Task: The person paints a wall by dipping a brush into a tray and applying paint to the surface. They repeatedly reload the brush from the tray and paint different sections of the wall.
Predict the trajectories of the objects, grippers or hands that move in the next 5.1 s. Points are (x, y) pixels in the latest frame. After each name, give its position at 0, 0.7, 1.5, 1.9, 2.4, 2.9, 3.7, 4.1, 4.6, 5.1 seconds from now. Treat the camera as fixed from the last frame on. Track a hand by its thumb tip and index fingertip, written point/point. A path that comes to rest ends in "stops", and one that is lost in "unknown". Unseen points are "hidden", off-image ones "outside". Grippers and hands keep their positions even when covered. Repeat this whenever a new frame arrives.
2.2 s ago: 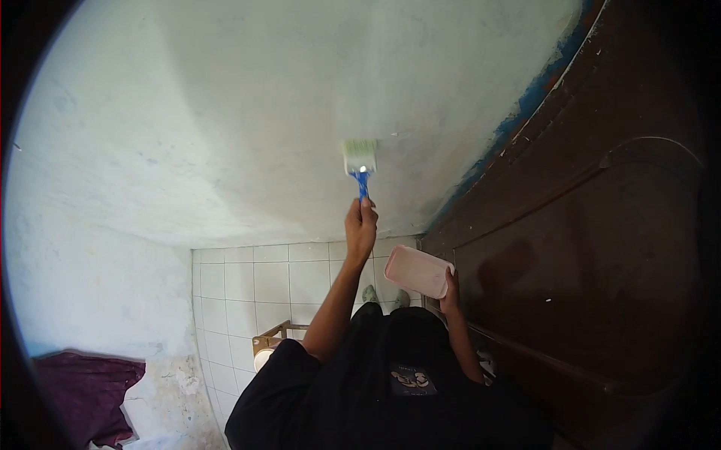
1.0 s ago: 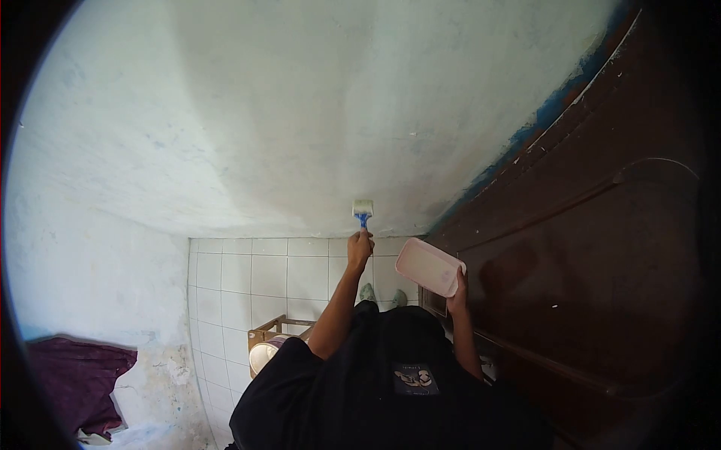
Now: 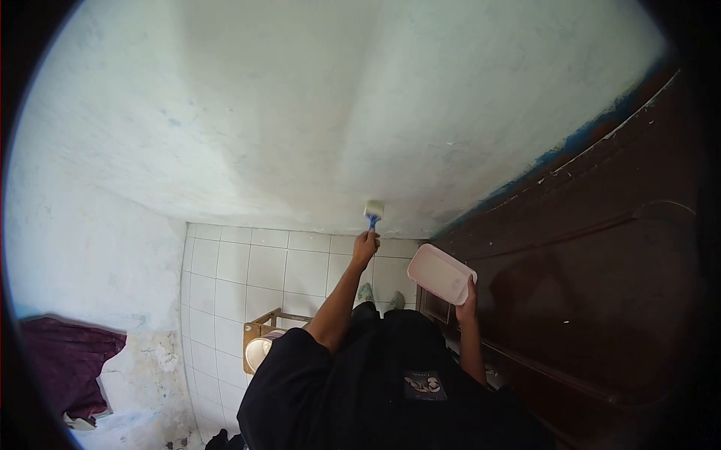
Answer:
blue-handled paintbrush: (373, 219) (381, 223) (359, 247) (340, 231) (281, 218) (286, 230) (263, 215) (272, 233) (253, 208) (256, 194)
pink plastic paint tray: (442, 274) (431, 272) (385, 249) (367, 247) (318, 242) (307, 245) (303, 231) (317, 217) (321, 215) (327, 219)
left hand: (372, 228)/(378, 237) (375, 235)/(376, 238) (351, 251)/(348, 247) (341, 225)/(336, 226) (286, 212)/(276, 219) (288, 225)/(285, 225) (252, 205)/(256, 213) (246, 242)/(258, 247) (242, 232)/(251, 227) (254, 210)/(258, 208)
right hand: (471, 276)/(464, 270) (461, 274)/(453, 267) (411, 242)/(404, 236) (393, 231)/(387, 228) (347, 227)/(340, 223) (330, 230)/(322, 225) (340, 222)/(333, 217) (356, 210)/(350, 203) (359, 208)/(352, 202) (362, 215)/(356, 209)

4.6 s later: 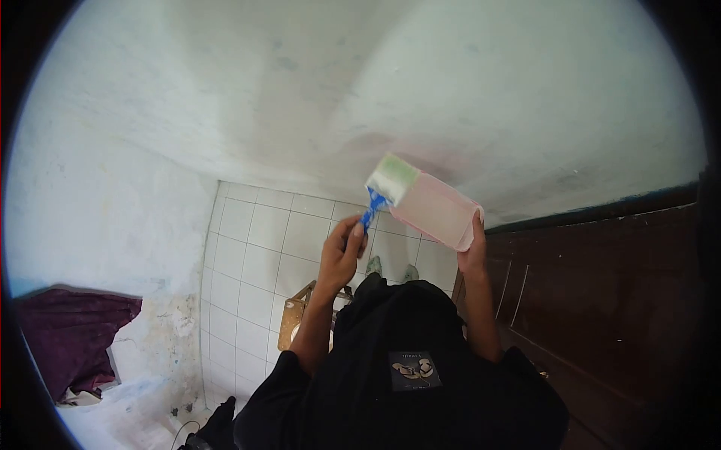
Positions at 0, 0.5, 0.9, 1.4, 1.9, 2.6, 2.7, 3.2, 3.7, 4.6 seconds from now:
blue-handled paintbrush: (377, 199) (352, 173) (351, 177) (318, 78) (366, 186) (375, 143) (375, 127) (378, 116) (380, 192) (379, 136)
pink plastic paint tray: (435, 210) (439, 214) (437, 215) (435, 215) (452, 218) (449, 219) stops
left hand: (363, 228)/(369, 220) (350, 191)/(352, 189) (346, 191)/(348, 196) (302, 129)/(318, 125) (363, 202)/(367, 206) (368, 167)/(378, 167) (368, 163)/(378, 158) (376, 157)/(389, 158) (377, 209)/(383, 216) (372, 177)/(388, 181)

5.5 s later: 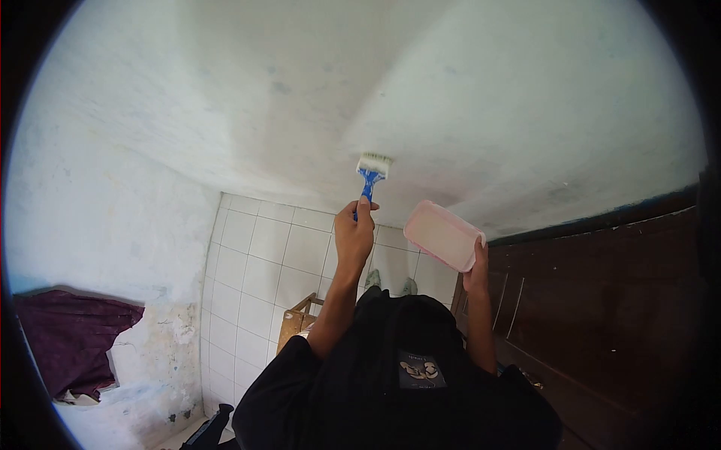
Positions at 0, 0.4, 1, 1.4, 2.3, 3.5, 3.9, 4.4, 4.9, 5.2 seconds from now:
blue-handled paintbrush: (371, 181) (378, 175) (384, 172) (380, 214) (358, 220) (355, 182) (365, 207) (361, 206) (389, 184) (387, 197)
left hand: (365, 199)/(375, 211) (374, 205)/(383, 211) (377, 203)/(389, 214) (378, 225)/(381, 233) (354, 230)/(360, 239) (343, 211)/(356, 222) (358, 222)/(364, 232) (356, 222)/(361, 231) (377, 213)/(388, 226) (379, 219)/(384, 228)

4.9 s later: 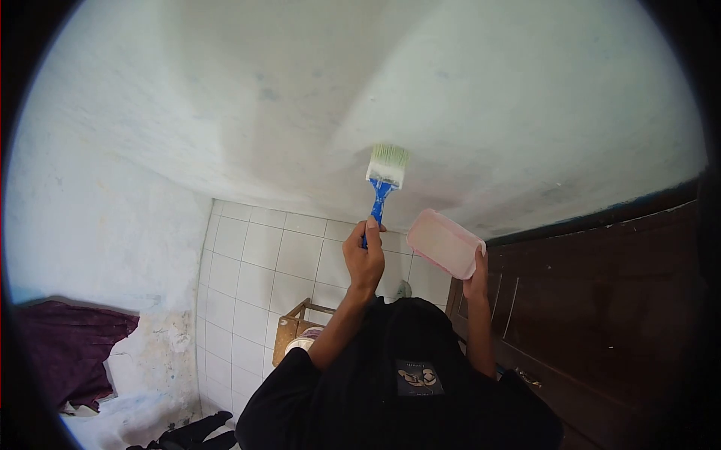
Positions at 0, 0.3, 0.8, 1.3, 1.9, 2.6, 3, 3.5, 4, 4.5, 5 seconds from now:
blue-handled paintbrush: (382, 190) (381, 202) (378, 236) (395, 234) (414, 241) (401, 240) (343, 225) (303, 148) (312, 190) (282, 108) (320, 191)
pink plastic paint tray: (441, 242) (444, 242) (420, 247) (403, 246) (395, 254) (404, 251) (405, 232) (404, 233) (418, 235) (412, 237) (422, 234)
left hand: (371, 219)/(382, 232) (373, 225)/(378, 234) (365, 242)/(362, 236) (395, 231)/(392, 226) (420, 236)/(413, 233) (405, 235)/(399, 232) (310, 231)/(323, 227) (276, 193)/(286, 173) (297, 206)/(306, 197) (250, 167)/(273, 139) (305, 206)/(316, 199)

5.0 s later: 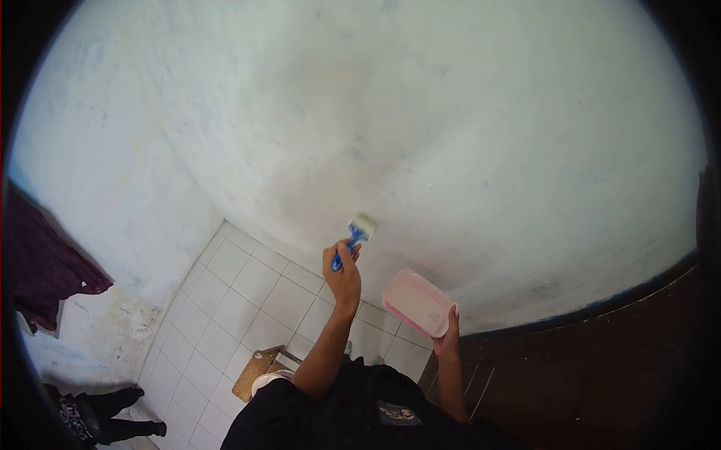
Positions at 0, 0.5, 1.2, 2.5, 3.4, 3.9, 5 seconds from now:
blue-handled paintbrush: (355, 237) (395, 198) (394, 190) (336, 221) (335, 219) (337, 244) (345, 235)
pink plastic paint tray: (419, 303) (420, 305) hidden (399, 293) (396, 295) hidden (391, 292)
left hand: (340, 245)/(348, 243) (366, 223)/(380, 219) (364, 225)/(376, 211) (320, 225)/(330, 226) (320, 226)/(328, 225) (323, 257)/(329, 253) (326, 251)/(336, 253)

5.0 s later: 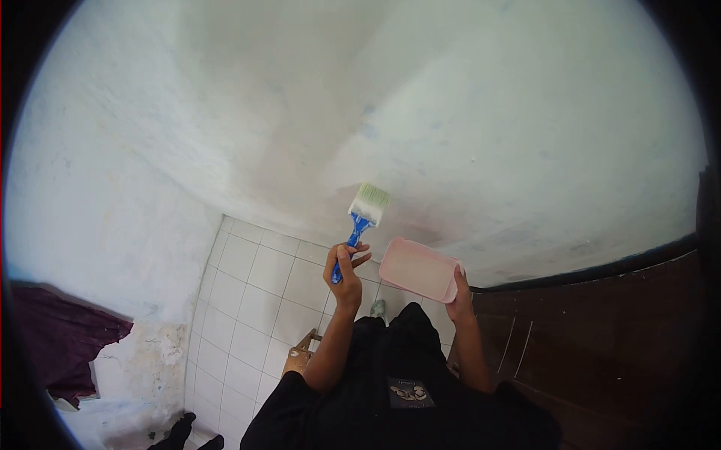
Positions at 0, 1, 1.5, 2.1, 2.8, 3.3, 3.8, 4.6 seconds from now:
blue-handled paintbrush: (359, 225) (391, 263) (390, 259) (352, 220) (354, 203) (357, 229) (342, 233) (360, 228)
pink plastic paint tray: (420, 270) (387, 272) (402, 269) (416, 259) (424, 259) (431, 262) (433, 267) (436, 272)
left hand: (340, 251)/(352, 248) (397, 242)/(387, 253) (377, 236)/(379, 255) (333, 244)/(343, 241) (325, 240)/(339, 233) (345, 239)/(353, 241) (330, 246)/(338, 246) (345, 246)/(352, 242)
right hand: (459, 266)/(448, 258) (431, 260)/(415, 253) (443, 261)/(428, 254) (459, 257)/(445, 248) (466, 257)/(452, 249) (472, 263)/(459, 253) (473, 268)/(460, 257) (475, 274)/(464, 264)

